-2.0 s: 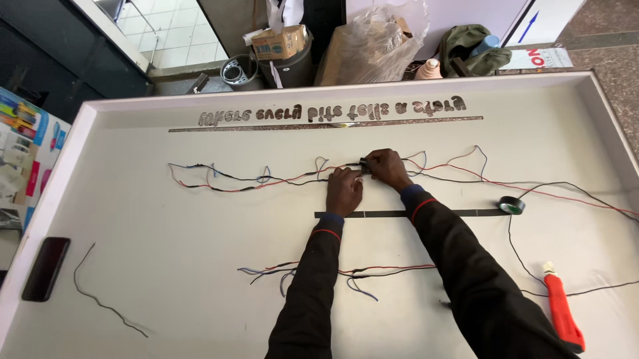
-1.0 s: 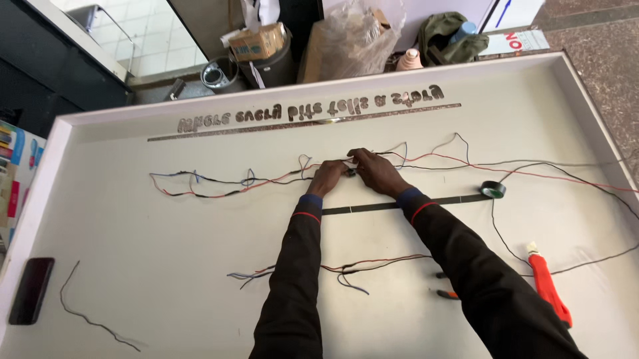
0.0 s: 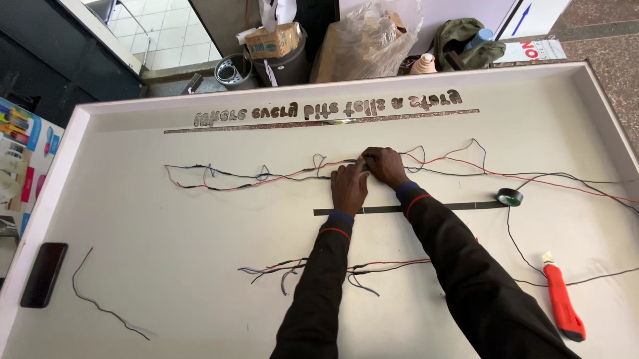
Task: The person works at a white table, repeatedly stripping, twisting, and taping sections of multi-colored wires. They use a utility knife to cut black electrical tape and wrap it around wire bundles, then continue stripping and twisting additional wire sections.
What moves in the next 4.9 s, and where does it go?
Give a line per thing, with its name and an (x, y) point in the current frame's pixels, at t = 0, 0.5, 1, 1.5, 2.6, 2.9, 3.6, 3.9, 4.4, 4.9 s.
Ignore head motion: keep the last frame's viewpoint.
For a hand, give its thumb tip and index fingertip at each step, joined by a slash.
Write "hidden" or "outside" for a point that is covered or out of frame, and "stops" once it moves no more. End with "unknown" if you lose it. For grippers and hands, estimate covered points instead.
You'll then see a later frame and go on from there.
left hand: (365, 173)/(363, 161) (362, 173)/(364, 167) (358, 172)/(365, 160) (359, 164)/(359, 170) (360, 172)/(367, 169) (360, 166)/(358, 170) (352, 179)/(347, 153) (352, 171)/(356, 158) (360, 171)/(360, 172) (353, 168)/(341, 150)
right hand: (368, 158)/(364, 156) (371, 172)/(369, 145) (372, 168)/(368, 158) (369, 171)/(369, 164) (366, 170)/(363, 170) stops

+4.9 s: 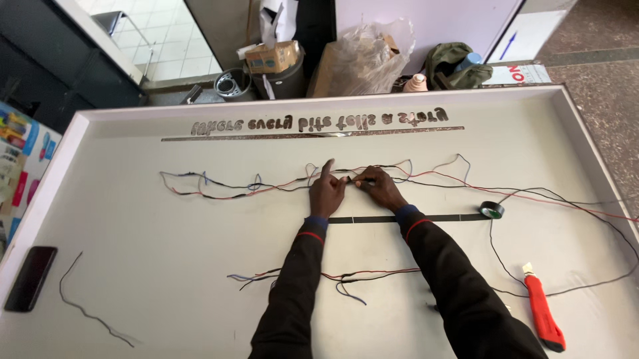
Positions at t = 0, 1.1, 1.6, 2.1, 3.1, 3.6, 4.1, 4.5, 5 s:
piece of black electrical tape: (335, 220) (335, 220) (335, 220) (335, 220) (285, 263) (282, 259) (349, 275) (423, 275) (455, 271)
left hand: (343, 180)/(332, 162) (341, 187)/(345, 183) (349, 184)/(348, 187) (348, 185)/(349, 185) (287, 210)/(289, 210) (286, 210)/(291, 211) (288, 209)/(291, 209) (391, 210)/(395, 201) (391, 225)/(403, 216)
right hand: (354, 183)/(354, 181) (353, 185)/(352, 185) (353, 188)/(354, 188) (354, 187)/(352, 183) (310, 220)/(304, 218) (309, 219)/(307, 217) (364, 204)/(361, 205) (399, 214)/(400, 208) (393, 229)/(392, 207)

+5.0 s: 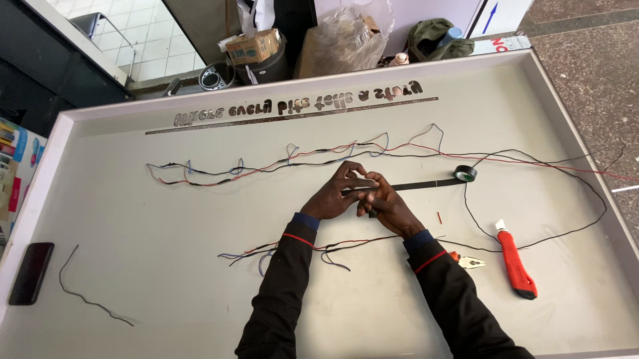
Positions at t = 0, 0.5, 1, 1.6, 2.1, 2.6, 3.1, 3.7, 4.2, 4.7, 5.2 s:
piece of black electrical tape: (365, 191) (358, 195) (375, 195) (389, 198) (368, 171) (368, 160) (366, 160) (365, 172) (369, 159) (366, 157) (362, 151)
left hand: (365, 193)/(375, 184) (354, 193)/(355, 194) (363, 184)/(368, 179) (370, 159)/(369, 158) (365, 154)/(370, 150) (361, 158)/(368, 148) (362, 158)/(370, 153) (361, 162)/(371, 162) (361, 160)/(364, 161) stops
right hand: (366, 197)/(365, 176) (366, 204)/(357, 181) (373, 194)/(369, 197) (389, 188)/(384, 190) (371, 165)/(366, 162) (369, 162)/(369, 158) (368, 165)/(366, 160) (369, 164)/(365, 167) (371, 150)/(368, 154) (370, 151)/(365, 156) (384, 139)/(370, 147)

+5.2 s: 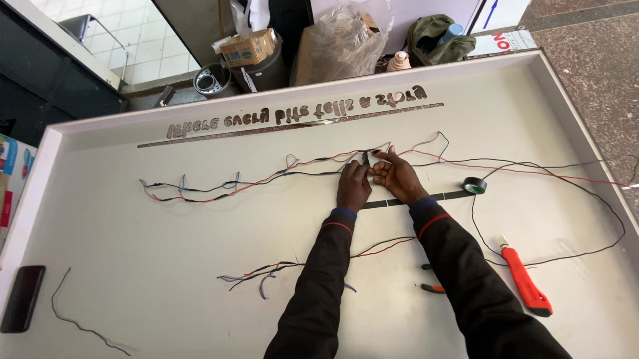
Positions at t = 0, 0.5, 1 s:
piece of black electrical tape: (365, 159) (370, 159) (376, 171)
right hand: (388, 146)/(373, 154) (381, 172)/(391, 143) (384, 177)/(387, 148)

